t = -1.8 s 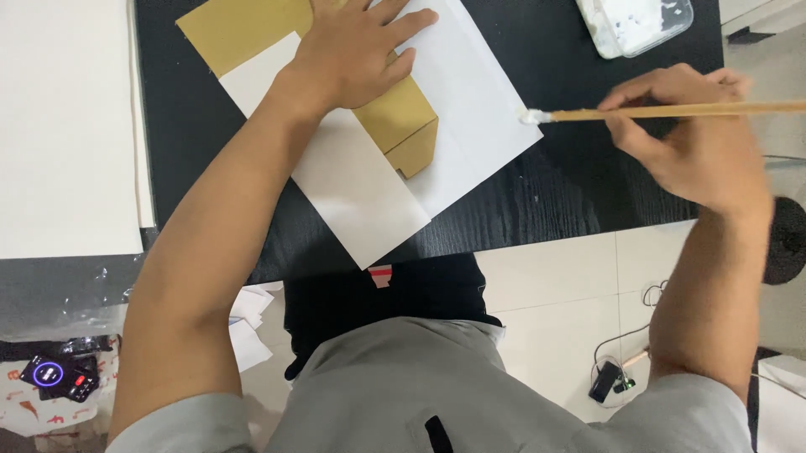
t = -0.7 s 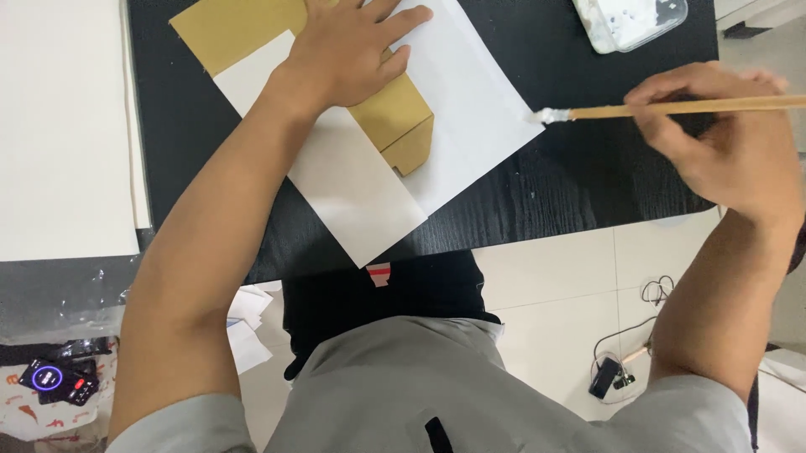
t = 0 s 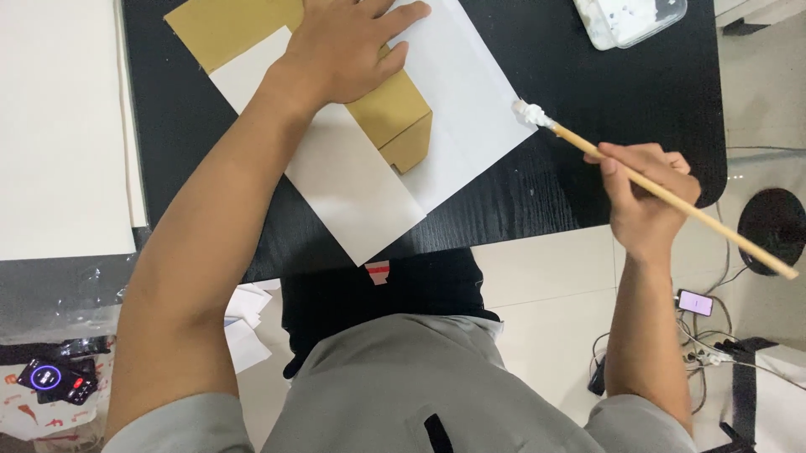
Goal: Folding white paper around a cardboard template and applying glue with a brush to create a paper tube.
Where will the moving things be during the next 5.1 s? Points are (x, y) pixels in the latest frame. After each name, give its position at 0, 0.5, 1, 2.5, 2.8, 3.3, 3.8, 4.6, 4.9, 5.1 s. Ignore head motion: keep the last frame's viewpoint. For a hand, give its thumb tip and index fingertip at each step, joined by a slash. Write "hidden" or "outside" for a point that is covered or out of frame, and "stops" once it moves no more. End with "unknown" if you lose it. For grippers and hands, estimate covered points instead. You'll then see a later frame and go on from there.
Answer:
wooden glue brush: (652, 187) (616, 201) (699, 161) (678, 123) (696, 125) (678, 155) (675, 173) (680, 155) (689, 136) (680, 139)
right hand: (603, 151)/(597, 150) (580, 178)/(584, 166) (674, 144)/(676, 130) (612, 121)/(604, 129) (648, 120)/(633, 128) (620, 136)/(611, 150) (611, 148)/(604, 160) (616, 134)/(605, 148) (636, 120)/(626, 130) (613, 124)/(601, 136)

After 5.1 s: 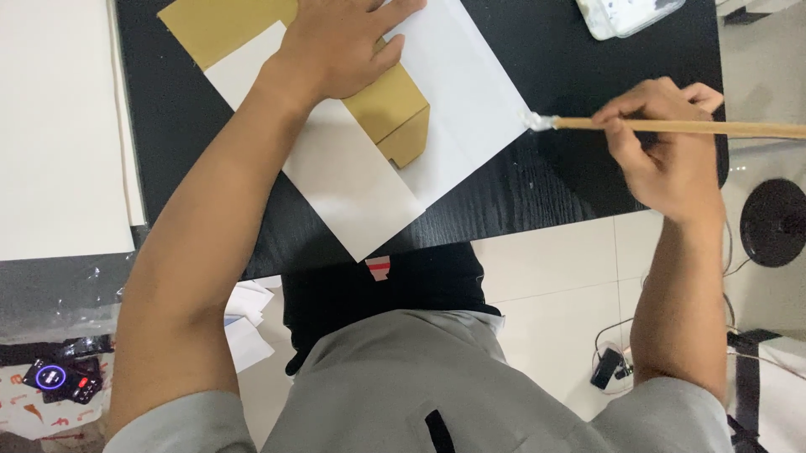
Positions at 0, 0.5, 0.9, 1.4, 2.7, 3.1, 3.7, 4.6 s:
wooden glue brush: (680, 127) (679, 114) (664, 90) (667, 100) (728, 51) (694, 53) stops
right hand: (612, 114)/(601, 126) (615, 108)/(603, 124) (594, 80)/(580, 86) (592, 92)/(584, 103) (664, 46)/(704, 22) (658, 108)/(678, 96) (524, 181)/(523, 179) (542, 65)/(543, 6)

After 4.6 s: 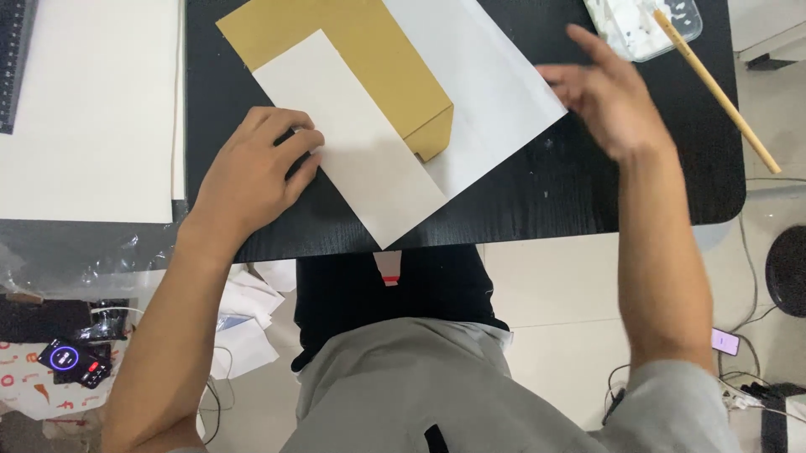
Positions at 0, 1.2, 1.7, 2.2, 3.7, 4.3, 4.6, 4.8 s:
folded white paper sheet: (408, 107) (415, 100) (421, 112) (425, 109) stops
tan cardboard template: (355, 48) (354, 50) (361, 50) (308, 47) (309, 46) (311, 37) (304, 50) (299, 57)
left hand: (316, 152)/(316, 143) (316, 151)/(326, 146) (387, 168)/(396, 150) (394, 161)/(407, 143) (392, 167)/(406, 144) (374, 97)/(363, 51) (402, 131)/(408, 90) (400, 130)/(404, 90)
right hand: (560, 83)/(564, 32) outside/(523, 9) (466, 39)/(469, 44) (436, 90)/(439, 94) (423, 129)/(425, 128) (424, 138)/(424, 136) (397, 177)/(423, 113) (421, 199)/(457, 136)

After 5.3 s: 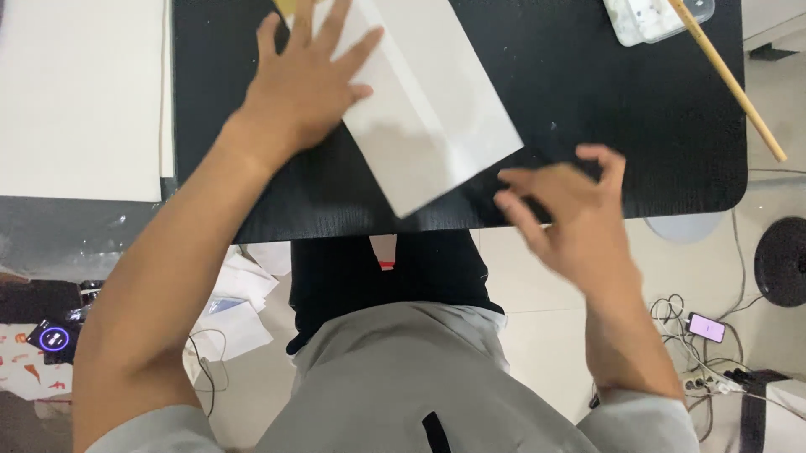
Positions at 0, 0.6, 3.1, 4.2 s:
folded white paper sheet: (416, 86) (393, 74) (394, 66) (393, 94)
tan cardboard template: (290, 6) outside hidden outside
left hand: (367, 83)/(378, 30) (338, 39)/outside (380, 108)/(401, 84) (362, 33)/outside
right hand: (496, 194)/(502, 177) (405, 32)/outside unknown

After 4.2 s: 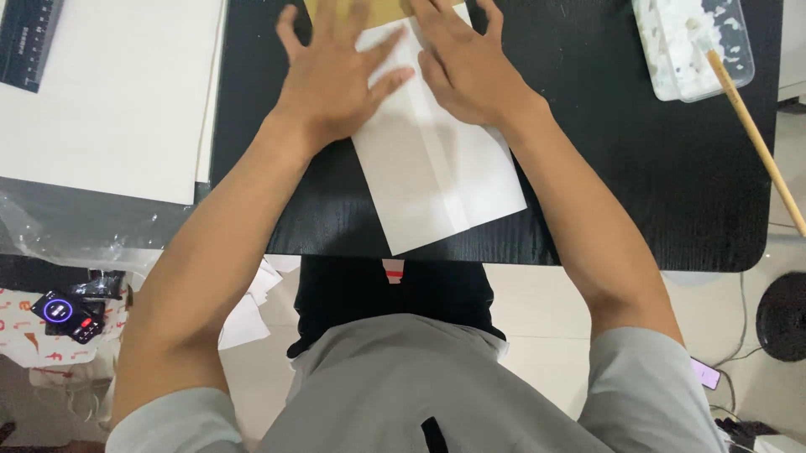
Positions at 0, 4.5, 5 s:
folded white paper sheet: (429, 126) (440, 103) (436, 103)
left hand: (409, 67)/(407, 27) (424, 89)/(440, 72) (418, 78)/(433, 61)
right hand: (430, 47)/outside (493, 67)/(485, 46) (499, 218)/(500, 191)

